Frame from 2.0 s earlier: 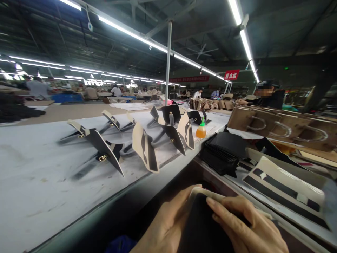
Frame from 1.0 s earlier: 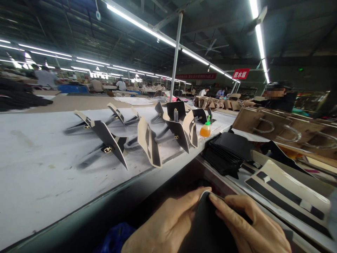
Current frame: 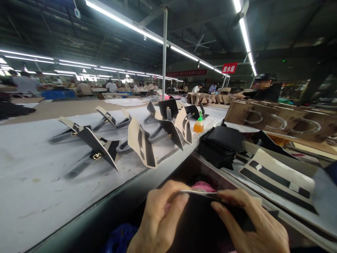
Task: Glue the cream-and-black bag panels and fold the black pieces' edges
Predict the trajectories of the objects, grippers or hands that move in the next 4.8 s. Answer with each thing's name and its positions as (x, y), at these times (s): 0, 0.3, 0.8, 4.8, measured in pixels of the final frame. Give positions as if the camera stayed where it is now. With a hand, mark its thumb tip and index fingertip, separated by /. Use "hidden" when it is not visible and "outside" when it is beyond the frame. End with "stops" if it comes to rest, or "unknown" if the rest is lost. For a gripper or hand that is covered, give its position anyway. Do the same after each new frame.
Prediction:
cream-and-black bag panel with black lining: (200, 223) (202, 226) (201, 226) (216, 212)
left hand: (183, 193)/(188, 194) (184, 197)/(189, 196) (182, 195)/(186, 198) (195, 185)/(200, 196)
right hand: (219, 199)/(219, 196) (214, 199)/(218, 201) (215, 195)/(219, 196) (252, 201)/(247, 206)

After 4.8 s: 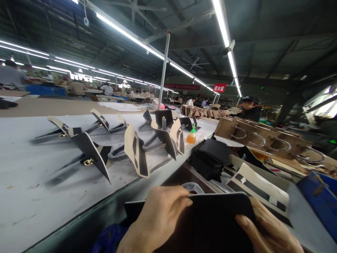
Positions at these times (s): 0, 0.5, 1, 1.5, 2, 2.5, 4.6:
cream-and-black bag panel with black lining: (205, 221) (197, 219) (200, 223) (210, 225) (216, 234) (206, 225) outside
left hand: (188, 195)/(191, 206) (188, 201)/(193, 209) (185, 207)/(189, 214) (216, 202)/(222, 199) (215, 204)/(213, 224) (222, 183)/(211, 210) (170, 184)/(171, 189)
right hand: (236, 211)/(232, 216) (237, 198)/(237, 209) (238, 200)/(239, 211) (235, 202)/(235, 210) (226, 202)/(227, 205) unknown

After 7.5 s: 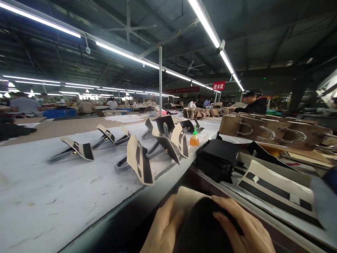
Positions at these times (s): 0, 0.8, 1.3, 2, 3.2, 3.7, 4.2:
cream-and-black bag panel with gold clasp: (189, 204) (191, 222) (192, 224) (193, 231) (202, 232) (205, 233) (205, 236)
black lining piece: (205, 228) (193, 231) (195, 232) (192, 236) (205, 235) (209, 235) (207, 239)
left hand: (183, 204)/(182, 192) (193, 212)/(197, 192) (188, 220)/(194, 196) (177, 207)/(182, 207) (174, 225)/(182, 213) (182, 234)/(190, 218) (180, 231)/(188, 218)

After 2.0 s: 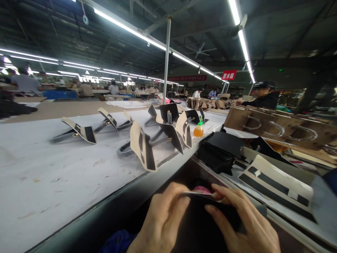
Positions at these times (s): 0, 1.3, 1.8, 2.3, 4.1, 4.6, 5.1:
cream-and-black bag panel with gold clasp: (197, 219) (210, 221) (213, 222) (212, 224) (197, 203) (193, 201) (212, 198)
black lining piece: (199, 226) (214, 227) (218, 228) (214, 230) (197, 207) (192, 205) (212, 202)
left hand: (184, 197)/(188, 197) (182, 216)/(191, 205) (191, 225)/(201, 211) (186, 221)/(196, 210) (147, 190)/(149, 189) (142, 180)/(143, 177) (187, 184)/(193, 194)
right hand: (213, 202)/(210, 189) (229, 196)/(226, 198) (226, 195)/(222, 200) (222, 193)/(211, 192) (250, 206)/(252, 200) (250, 196)/(238, 190) (239, 196)/(237, 200)

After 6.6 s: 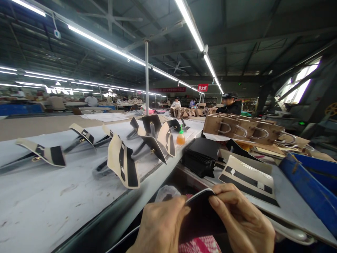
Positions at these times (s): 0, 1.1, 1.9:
cream-and-black bag panel with gold clasp: (195, 214) (176, 210) (172, 208)
left hand: (184, 205)/(192, 206) (183, 179)/(189, 190) (164, 182)/(169, 172)
right hand: (212, 198)/(214, 210) (213, 191)/(197, 183) (192, 190)/(194, 198)

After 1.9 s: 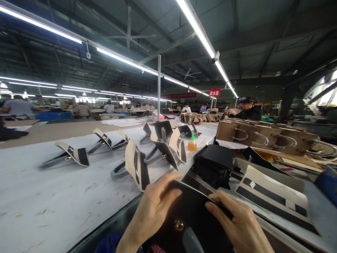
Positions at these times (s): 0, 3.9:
cream-and-black bag panel with gold clasp: (184, 218) outside
left hand: (178, 188)/(182, 179) (139, 184)/(141, 183)
right hand: (206, 200)/(209, 208) (254, 152)/(251, 151)

